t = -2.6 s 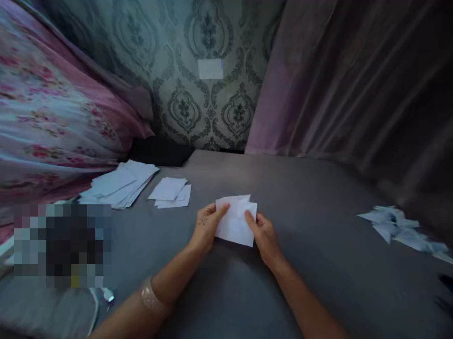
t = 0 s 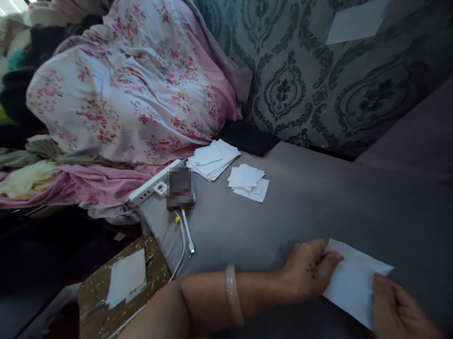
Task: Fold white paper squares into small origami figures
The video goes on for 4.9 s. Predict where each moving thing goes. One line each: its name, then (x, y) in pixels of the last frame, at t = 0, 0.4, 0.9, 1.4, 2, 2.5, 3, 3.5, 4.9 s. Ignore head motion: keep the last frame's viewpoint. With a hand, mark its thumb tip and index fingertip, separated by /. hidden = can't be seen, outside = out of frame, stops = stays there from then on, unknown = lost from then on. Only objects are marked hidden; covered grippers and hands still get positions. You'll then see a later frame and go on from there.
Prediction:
white origami paper sheet: (355, 281) (339, 271) (320, 253) (323, 248) (324, 248) (329, 250) (320, 244) (330, 251) (336, 256)
left hand: (341, 257)/(332, 270) (322, 247)/(317, 260) (305, 238)/(303, 232) (330, 281)/(324, 274) (327, 265)/(320, 266) (330, 266)/(321, 259) (324, 266)/(320, 246) (314, 254)/(322, 261) (323, 279)/(354, 294)
right hand: (372, 276)/(369, 286) (363, 271)/(361, 273) (359, 297)/(338, 270) (350, 296)/(336, 273) (351, 286)/(343, 285) (347, 281)/(345, 281) (347, 287)/(328, 271) (350, 297)/(326, 268) (362, 285)/(351, 270)

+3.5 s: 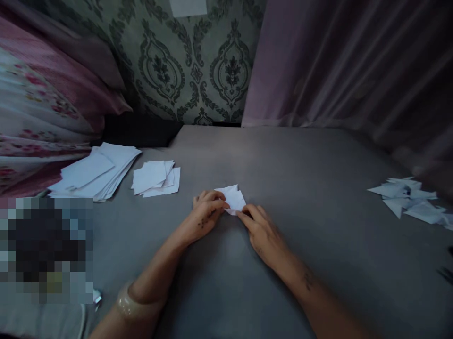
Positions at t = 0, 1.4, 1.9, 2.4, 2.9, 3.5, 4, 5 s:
white origami paper sheet: (232, 199) (237, 200) (235, 194) (235, 200) (236, 198) (240, 197) stops
left hand: (223, 208)/(231, 209) (233, 221)/(251, 217) (231, 211)/(235, 204) (234, 214)/(235, 214) (233, 210)/(233, 201) (232, 203)/(229, 192) (238, 213)/(242, 213) (241, 220)/(243, 215)
right hand: (248, 221)/(233, 212) (253, 209)/(248, 203) (250, 210)/(243, 209) (250, 216)/(248, 216) (251, 215)/(245, 216) (250, 221)/(237, 217) (258, 221)/(244, 219) (250, 212)/(250, 212)

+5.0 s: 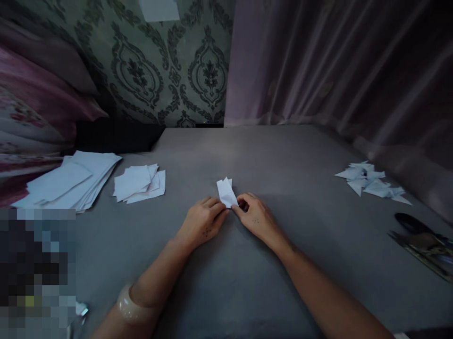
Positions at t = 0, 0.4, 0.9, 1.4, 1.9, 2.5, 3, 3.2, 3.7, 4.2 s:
left hand: (227, 212)/(229, 208) (221, 210)/(224, 209) (223, 205)/(223, 206) (210, 201)/(205, 192) (223, 208)/(228, 207) (233, 221)/(239, 209) (223, 210)/(224, 210) (219, 209)/(222, 209) (207, 202)/(214, 191) (220, 214)/(223, 216)
right hand: (235, 205)/(235, 204) (238, 207)/(233, 210) (238, 206)/(236, 208) (237, 211)/(226, 208) (243, 214)/(229, 214) (254, 210)/(241, 211) (234, 210)/(235, 206) (230, 212)/(228, 202) (227, 212)/(223, 201) (244, 210)/(233, 206)

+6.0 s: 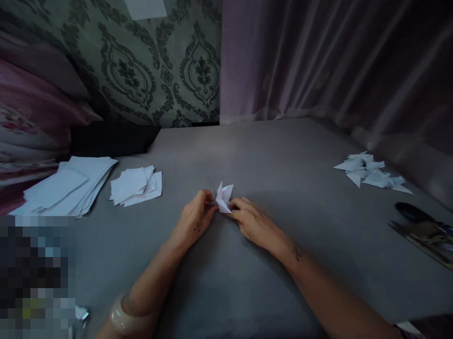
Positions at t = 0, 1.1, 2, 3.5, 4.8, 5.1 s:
white origami paper sheet: (224, 199) (226, 198) (220, 198) (227, 151) (226, 158) (226, 157)
left hand: (215, 208)/(215, 199) (222, 220)/(235, 213) (209, 207)/(218, 202) (219, 149)/(218, 141) (223, 154)/(224, 153) (223, 154)/(223, 156)

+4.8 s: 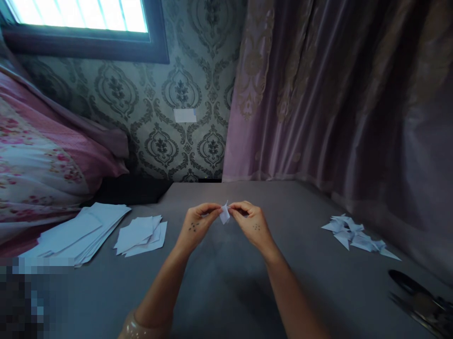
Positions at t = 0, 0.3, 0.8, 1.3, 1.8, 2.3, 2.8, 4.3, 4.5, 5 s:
white origami paper sheet: (225, 214) (225, 213) (224, 220) (225, 220) (230, 224) (225, 204) (227, 205) (232, 217) (232, 220) (226, 219)
left hand: (223, 211)/(224, 210) (223, 211)/(223, 212) (226, 211)/(220, 214) (225, 212)/(223, 215) (229, 219)/(228, 215) (224, 211)/(219, 208) (224, 208)/(224, 210) (233, 217)/(236, 222) (233, 220)/(235, 224) (226, 216)/(227, 226)
right hand: (230, 209)/(227, 210) (229, 210)/(226, 211) (229, 208)/(223, 212) (228, 212)/(227, 209) (229, 209)/(230, 207) (226, 210)/(225, 206) (228, 208)/(233, 205) (230, 206)/(229, 210) (231, 206)/(232, 211) (224, 218)/(224, 220)

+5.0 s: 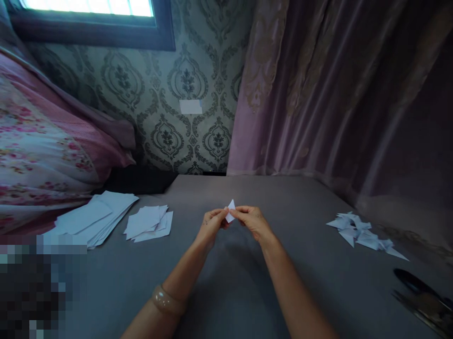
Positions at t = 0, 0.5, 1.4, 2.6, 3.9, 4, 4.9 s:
white origami paper sheet: (231, 211) (230, 232) (228, 240) (228, 243) (228, 238) (229, 239) (237, 232)
left hand: (231, 208)/(232, 218) (233, 237)/(229, 237) (221, 243)/(227, 242) (225, 242)/(226, 240) (233, 248)/(231, 245) (236, 251)/(232, 243) (232, 232)/(233, 232)
right hand: (230, 210)/(229, 212) (227, 229)/(228, 229) (237, 243)/(227, 243) (234, 241)/(231, 242) (241, 246)/(229, 240) (243, 247)/(231, 240) (237, 231)/(235, 234)

